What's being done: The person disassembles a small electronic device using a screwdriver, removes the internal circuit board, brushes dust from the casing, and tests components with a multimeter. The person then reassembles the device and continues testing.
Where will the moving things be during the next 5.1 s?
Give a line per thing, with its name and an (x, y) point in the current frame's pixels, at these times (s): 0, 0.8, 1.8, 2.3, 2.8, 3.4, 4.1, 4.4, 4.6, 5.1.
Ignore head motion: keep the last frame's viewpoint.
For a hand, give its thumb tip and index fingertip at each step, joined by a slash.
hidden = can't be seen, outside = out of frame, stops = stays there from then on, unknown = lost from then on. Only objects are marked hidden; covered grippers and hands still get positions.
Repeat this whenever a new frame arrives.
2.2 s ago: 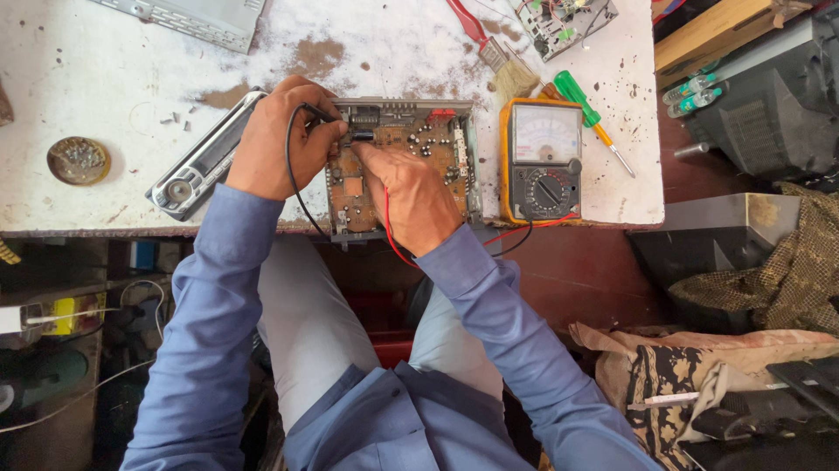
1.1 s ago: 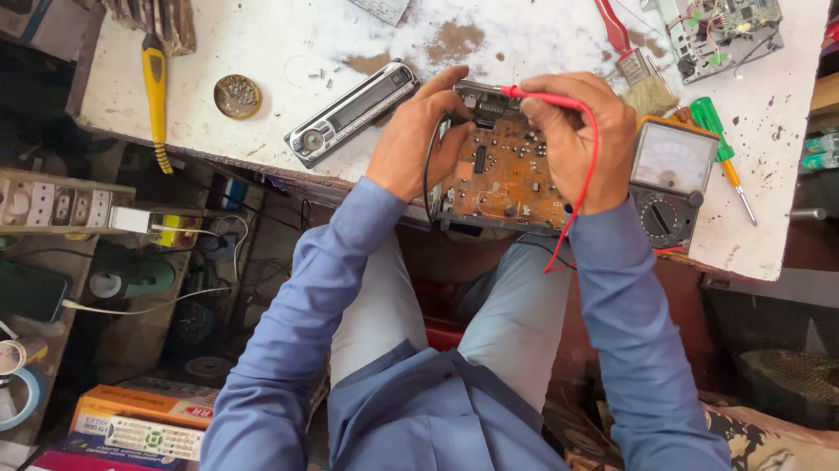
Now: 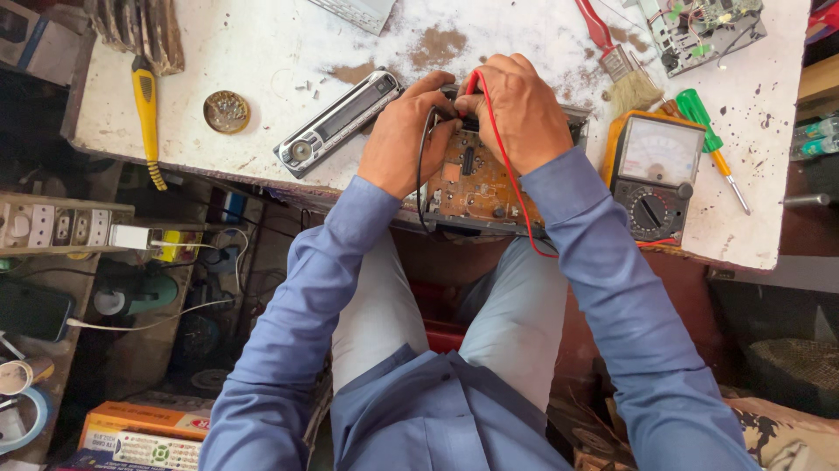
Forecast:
red multimeter probe: (472, 85) (473, 78) (482, 82) (537, 130) (525, 138) (506, 142) stops
black multimeter probe: (443, 111) (446, 102) (439, 108) (451, 105) (457, 113) stops
left hand: (454, 126)/(450, 115) (458, 121)/(457, 110) (457, 124)/(450, 115) (460, 123)/(453, 107) (462, 125)/(459, 112) stops
right hand: (465, 103)/(474, 99) (464, 95)/(477, 90) (474, 96)/(480, 93) (528, 128)/(526, 123) (517, 137)/(514, 129) (496, 142)/(493, 131) stops

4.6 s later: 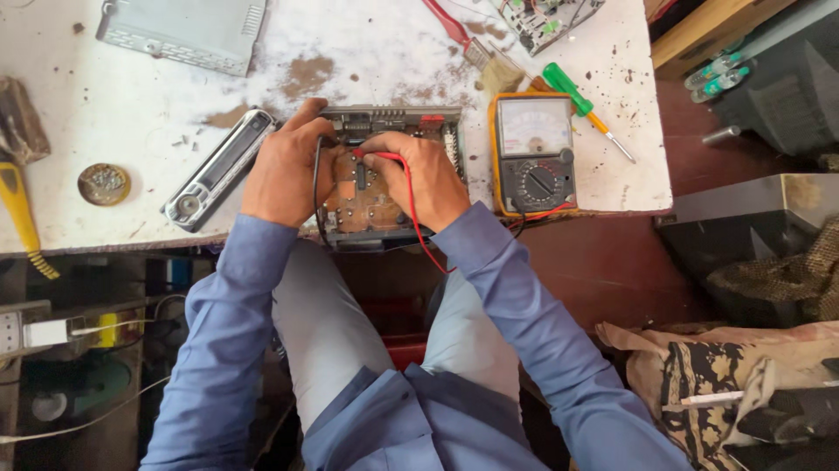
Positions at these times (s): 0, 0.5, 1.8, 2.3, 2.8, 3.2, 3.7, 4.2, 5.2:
red multimeter probe: (380, 154) (378, 158) (399, 166) (384, 175) (361, 176) (354, 202) hidden hidden (549, 164)
black multimeter probe: (324, 141) (322, 145) (329, 128) (335, 126) (336, 124) (336, 123) (335, 119) (327, 123) (230, 209)
left hand: (329, 153)/(331, 141) (332, 153)/(329, 141) (341, 142)/(329, 122) (346, 143)/(333, 131) (348, 143)/(331, 130) (348, 141)/(329, 131) (350, 140)/(333, 130) (342, 143)/(326, 134) (249, 193)/(249, 185)
right hand: (369, 159)/(364, 150) (369, 160)/(363, 150) (389, 168)/(384, 156) (375, 179)/(368, 165) (359, 182)/(344, 161) (351, 190)/(344, 174) (346, 187)/(345, 180) (341, 191)/(339, 184) (568, 171)/(557, 169)

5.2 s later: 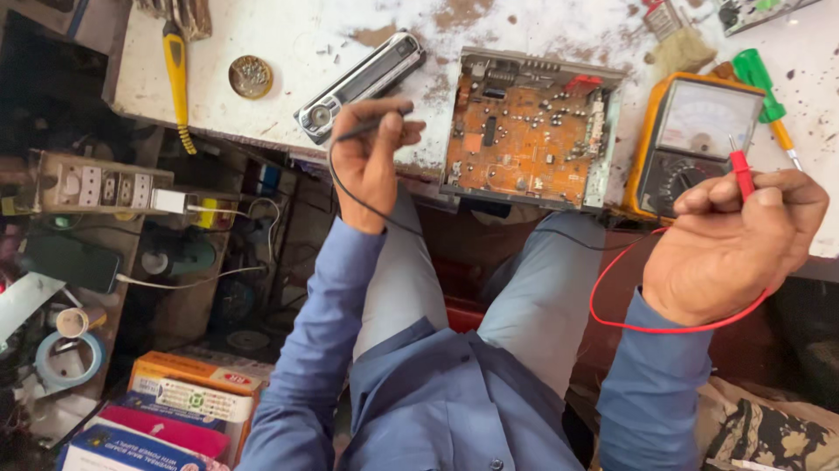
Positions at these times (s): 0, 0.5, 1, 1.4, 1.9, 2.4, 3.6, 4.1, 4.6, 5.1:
open car stereo chassis with circuit board: (531, 133) (531, 133) (530, 146) (525, 161) (526, 173) (525, 171) (528, 167) (526, 168) (526, 168) (533, 165)
red multimeter probe: (743, 178) (636, 178) (608, 197) (607, 221) (600, 232) (601, 231) (604, 230) (615, 226) stops
black multimeter probe: (370, 124) (394, 156) (422, 168) (426, 186) (430, 210) (428, 197) (448, 145) (445, 142) (440, 153) (438, 160)
left hand: (393, 114)/(393, 106) (410, 153)/(405, 136) (437, 164)/(437, 141) (440, 183)/(438, 158) (439, 200)/(440, 175) (439, 186)/(436, 165) (460, 143)/(461, 132) (462, 140)/(463, 131) (454, 150)/(455, 140) (454, 155)/(453, 146)
right hand: (768, 193)/(749, 187) (620, 173)/(621, 167) (582, 185)/(599, 159) (577, 212)/(588, 190) (583, 218)/(586, 198) (583, 220)/(590, 197) (582, 222)/(591, 199) (588, 217)/(601, 196) stops

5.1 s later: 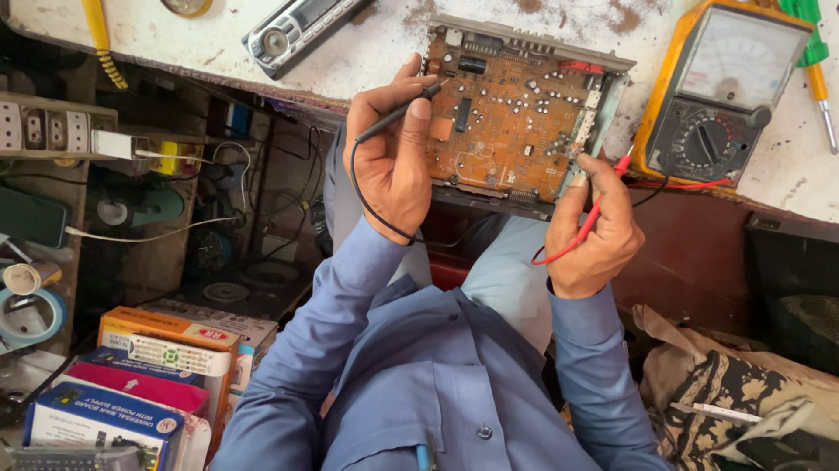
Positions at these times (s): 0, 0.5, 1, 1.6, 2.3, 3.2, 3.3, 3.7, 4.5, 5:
open car stereo chassis with circuit board: (516, 120) (519, 119) (522, 115) (517, 121) (511, 124) (509, 127) (506, 125) (503, 118) (503, 94) (503, 94)
red multimeter probe: (604, 194) (602, 197) (602, 197) (602, 197) (597, 195) (598, 198) (601, 196) (610, 177) (707, 193) (696, 155)
black multimeter probe: (400, 113) (396, 115) (394, 115) (393, 114) (399, 120) (387, 113) (383, 109) (375, 69) (395, 2) (410, 3)
left hand: (419, 107)/(419, 95) (413, 109)/(413, 99) (414, 110)/(414, 100) (410, 107)/(412, 99) (420, 113)/(417, 97) (409, 105)/(409, 95) (406, 100)/(406, 90) (404, 67)/(403, 57) (413, 10)/outside (426, 11)/outside
right hand: (582, 181)/(591, 156) (581, 180)/(588, 157) (583, 179)/(589, 155) (582, 178)/(587, 155) (574, 183)/(582, 157) (577, 181)/(582, 157) (581, 179)/(583, 155) (594, 162)/(589, 136) (663, 158)/(661, 160) (675, 176)/(703, 128)

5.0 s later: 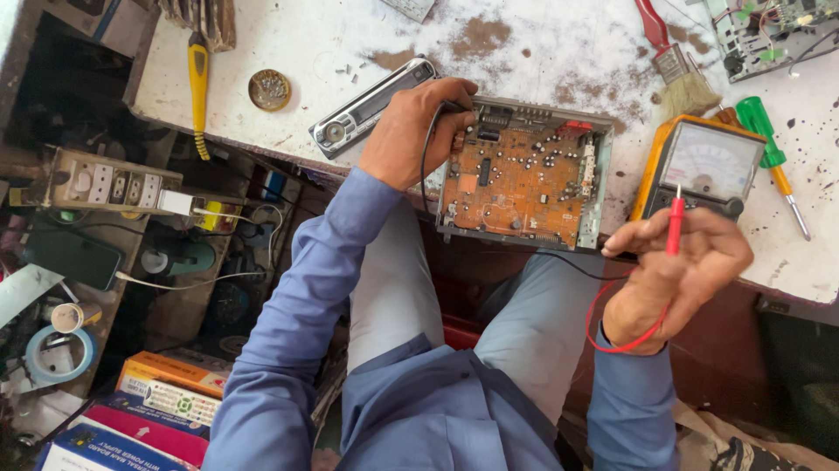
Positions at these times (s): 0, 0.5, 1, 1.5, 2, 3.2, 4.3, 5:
red multimeter probe: (675, 233) (562, 165) (498, 120) (489, 121) (500, 118) (495, 122) (483, 120) (567, 215)
right hand: (659, 247)/(681, 212) (547, 159)/(544, 139) (482, 124)/(485, 122) (477, 130)/(484, 123) (482, 126)/(482, 123) (491, 134)/(482, 128) (490, 135)/(483, 121) (564, 205)/(561, 188)

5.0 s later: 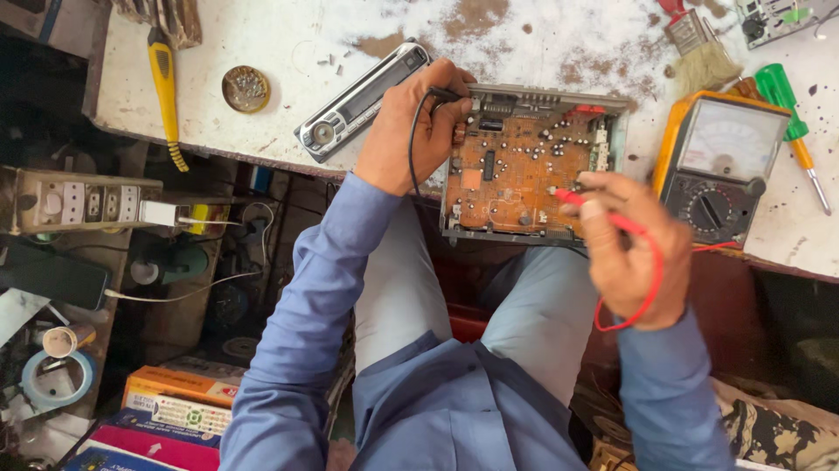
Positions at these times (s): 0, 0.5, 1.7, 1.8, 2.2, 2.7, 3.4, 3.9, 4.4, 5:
red multimeter probe: (594, 211) (566, 146) (543, 151) (545, 152) (542, 149) (561, 140) (549, 151) stops
right hand: (591, 200)/(586, 182) (560, 149)/(552, 137) (533, 150)/(526, 140) (531, 152)/(523, 139) (531, 151)/(523, 139) (549, 137)/(538, 127) (536, 150)/(529, 140) (536, 151)/(531, 139) (534, 153)/(529, 138) (540, 149)/(534, 137)

